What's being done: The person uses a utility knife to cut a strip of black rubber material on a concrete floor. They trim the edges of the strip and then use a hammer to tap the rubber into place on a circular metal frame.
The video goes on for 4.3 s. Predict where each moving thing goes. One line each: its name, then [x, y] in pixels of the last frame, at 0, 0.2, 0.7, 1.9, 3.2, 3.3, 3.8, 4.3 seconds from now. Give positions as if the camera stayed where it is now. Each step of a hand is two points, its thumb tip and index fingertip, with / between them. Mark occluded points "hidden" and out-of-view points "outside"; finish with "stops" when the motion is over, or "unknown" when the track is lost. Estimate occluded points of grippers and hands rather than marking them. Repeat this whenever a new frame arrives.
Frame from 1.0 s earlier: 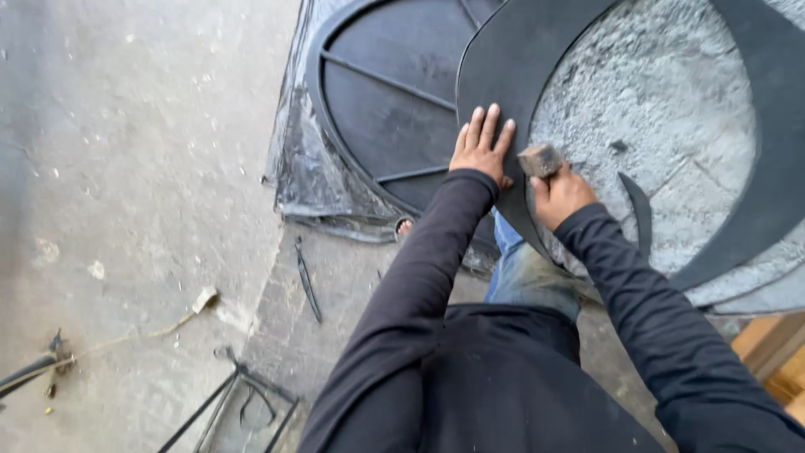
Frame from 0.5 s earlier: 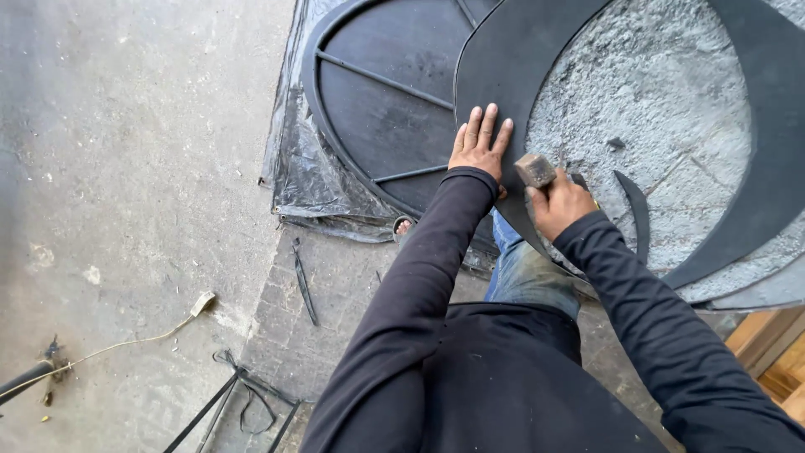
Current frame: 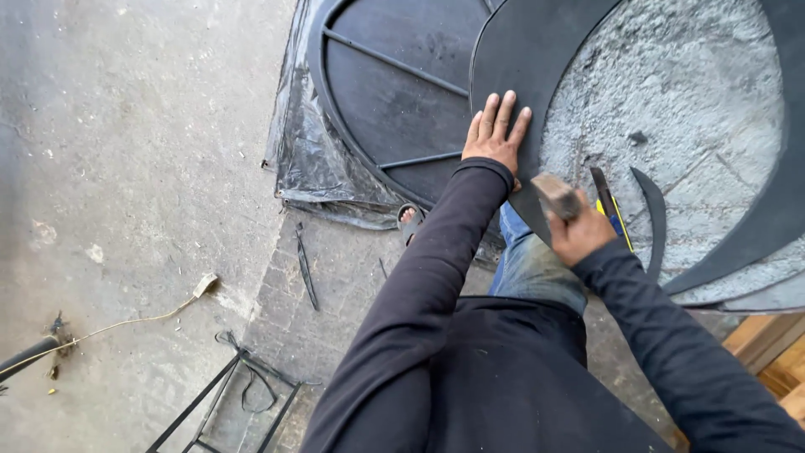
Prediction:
small sledge hammer: [556, 196] [554, 192] [564, 218] [583, 132] [594, 170] [618, 172] [591, 227] [596, 238]
left hand: [514, 185]/[523, 109] [513, 186]/[520, 109] [507, 181]/[517, 104] [504, 193]/[505, 109] [507, 194]/[505, 109] [509, 191]/[505, 103] stops
right hand: [542, 211]/[567, 190] [548, 218]/[568, 205] [554, 232]/[572, 221] [537, 159]/[547, 150] [540, 183]/[561, 166] [551, 194]/[571, 182] [549, 239]/[565, 227] [560, 245]/[573, 227]

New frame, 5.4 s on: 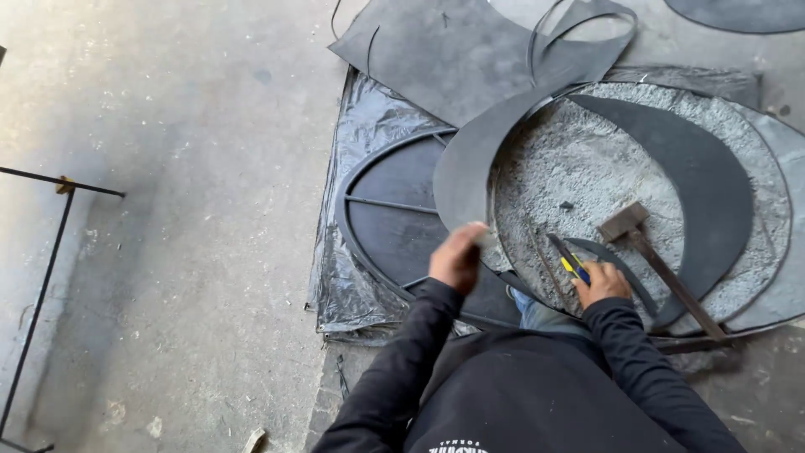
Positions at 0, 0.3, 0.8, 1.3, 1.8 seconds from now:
large crescent-shaped black rubber piece: [465, 170] [468, 246] [514, 279] [541, 289] [574, 368]
yellow and black utility knife: [572, 263] [604, 255] [584, 255] [557, 253] [522, 252]
left hand: [477, 248]/[482, 232] [355, 220]/[369, 216] [340, 234]/[352, 233] [352, 247]/[353, 239] [387, 252]/[405, 244]
right hand: [578, 281]/[588, 265] [599, 267]/[618, 257] [582, 253]/[590, 247] [537, 235]/[532, 227] [535, 232]/[524, 225]

